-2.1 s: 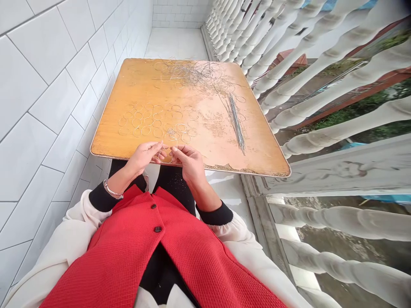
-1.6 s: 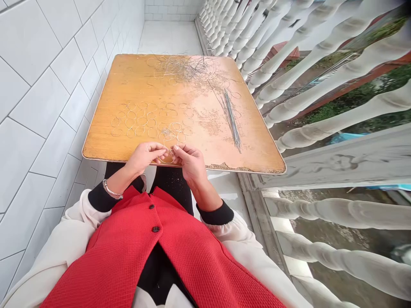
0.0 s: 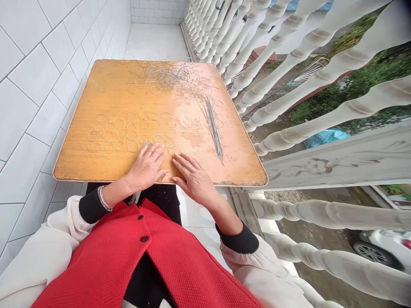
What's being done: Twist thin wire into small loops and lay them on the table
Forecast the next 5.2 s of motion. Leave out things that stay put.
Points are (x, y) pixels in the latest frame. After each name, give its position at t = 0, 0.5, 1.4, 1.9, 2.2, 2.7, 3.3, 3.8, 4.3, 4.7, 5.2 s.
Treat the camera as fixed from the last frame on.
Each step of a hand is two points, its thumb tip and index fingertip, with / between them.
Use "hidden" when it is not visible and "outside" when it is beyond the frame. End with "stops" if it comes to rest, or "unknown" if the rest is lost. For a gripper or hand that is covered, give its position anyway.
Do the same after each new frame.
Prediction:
cluster of small wire loops: (128, 132) (128, 132) (128, 132) (128, 132) (128, 132) (138, 139) (138, 137) (128, 140) (129, 137) (143, 135) (145, 137)
left hand: (166, 169)/(168, 154) (164, 165)/(165, 152) (163, 169)/(163, 155) (163, 169)/(162, 156) (163, 167)/(162, 153) (129, 136)/(130, 124) (136, 131)/(133, 120) (115, 134)/(117, 127) (120, 125)/(118, 117) (134, 129)/(136, 118) (148, 132)/(150, 122)
right hand: (172, 178)/(169, 159) (168, 166)/(168, 148) (169, 128)/(165, 121) (173, 120)/(161, 117) (171, 121)/(165, 121) (154, 133)/(148, 123) (146, 132)/(144, 121) (138, 136)/(133, 123) (136, 131)/(132, 119) (170, 124)/(162, 119) (162, 131)/(156, 123)

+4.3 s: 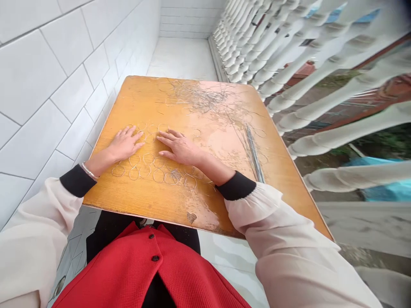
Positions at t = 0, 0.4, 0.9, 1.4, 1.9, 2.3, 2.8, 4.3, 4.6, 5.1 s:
cluster of small wire loops: (151, 156) (167, 156) (169, 158) (169, 156) (169, 157) (169, 157) (169, 158) (173, 159) (167, 153) (167, 153)
left hand: (144, 143)/(142, 133) (159, 150)/(162, 138) (173, 154)/(176, 142) (177, 148)/(177, 134) (168, 144)/(171, 136) (167, 143)/(170, 133) (168, 146)/(170, 142) (182, 140)/(170, 132) (167, 134)/(164, 130) (150, 189)/(153, 170)
right hand: (160, 152)/(157, 138) (199, 149)/(189, 140) (189, 156)/(182, 144) (188, 147)/(185, 134) (193, 154)/(189, 148) (192, 145)/(184, 138) (185, 149)/(177, 143) (190, 154)/(180, 148) (203, 155)/(190, 148) (186, 202)/(173, 182)

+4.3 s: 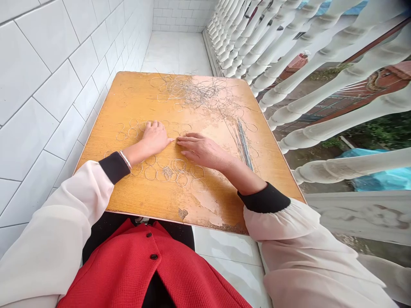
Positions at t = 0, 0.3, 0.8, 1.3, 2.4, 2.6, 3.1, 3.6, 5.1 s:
cluster of small wire loops: (164, 156) (156, 150) (156, 150) (150, 151) (143, 148) (145, 145) (148, 143) (151, 147) (151, 147)
left hand: (174, 136)/(163, 129) (158, 131)/(156, 126) (143, 187)/(145, 167) (138, 188)/(139, 167) (143, 171)/(142, 152) (157, 174)/(157, 158) (154, 157)/(155, 146) (153, 166)/(153, 153) (182, 174)/(177, 158)
right hand: (182, 150)/(173, 145) (194, 151)/(182, 144) (178, 198)/(166, 179) (152, 198)/(144, 178) (163, 174)/(156, 162) (163, 170)/(157, 158) (162, 166)/(157, 151) (205, 158)/(191, 146) (202, 177)/(193, 164)

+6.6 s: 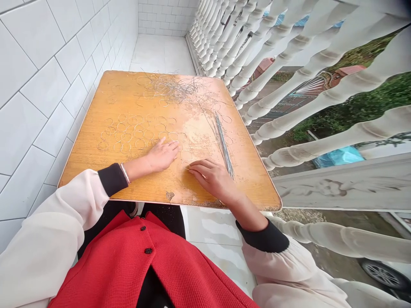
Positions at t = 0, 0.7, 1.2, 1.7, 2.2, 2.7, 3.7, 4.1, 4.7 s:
thin silver wire piece: hidden hidden hidden hidden hidden (194, 145) (197, 146) (203, 147) (199, 139)
left hand: (174, 155)/(180, 148) (180, 154)/(186, 151) (179, 143)/(188, 142) (174, 145)/(179, 147) (187, 142)/(181, 147) (182, 145)/(183, 151) (183, 147)/(184, 154) (198, 154)/(188, 162) (202, 155)/(183, 166)
right hand: (192, 169)/(186, 172) (192, 170)/(184, 173) (197, 170)/(193, 175) (196, 165)/(188, 169) (198, 167)/(191, 171) (202, 176)/(194, 179) (210, 185)/(202, 188) (215, 186)/(211, 191) (212, 190)/(205, 194)

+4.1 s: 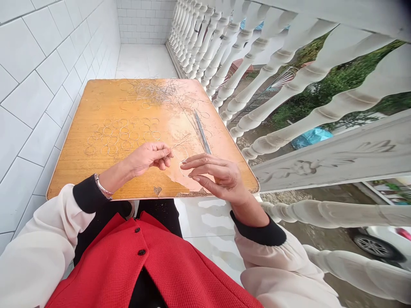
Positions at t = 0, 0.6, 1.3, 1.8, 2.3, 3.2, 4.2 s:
thin silver wire piece: (180, 142) (174, 135) (179, 134) (183, 134) (178, 131) (180, 154) (175, 152)
left hand: (176, 149)/(170, 158) (176, 149)/(164, 161) (175, 148)/(173, 158) (183, 150)/(179, 160) (180, 145)/(179, 153) (174, 152)/(176, 144) (173, 143)/(176, 144)
right hand: (194, 176)/(190, 181) (189, 178)/(183, 183) (198, 171)/(193, 175) (202, 163)/(196, 167) (202, 164)/(195, 159) (183, 151)/(179, 151) (182, 158)/(173, 158)

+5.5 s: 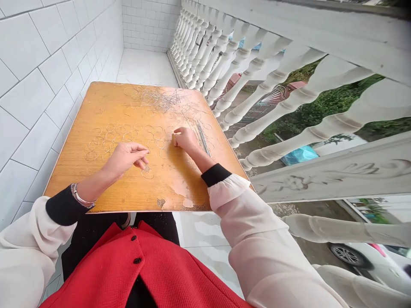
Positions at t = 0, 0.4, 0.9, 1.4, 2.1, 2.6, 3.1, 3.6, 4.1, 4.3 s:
left hand: (151, 152)/(149, 155) (159, 150)/(158, 154) (172, 138)/(173, 138) (127, 165)/(130, 155) (115, 186)/(121, 174) (112, 190)/(118, 180) (112, 190)/(118, 181) (114, 189)/(121, 180) (166, 161)/(168, 151) (165, 161)/(168, 150)
right hand: (178, 140)/(173, 133) (177, 138)/(175, 133) (186, 152)/(181, 148) (172, 163)/(170, 150) (176, 161)/(170, 150) (186, 155)/(183, 155) (181, 156)/(177, 161) (180, 156)/(179, 157) (177, 151)/(171, 153) (178, 150)/(174, 152)

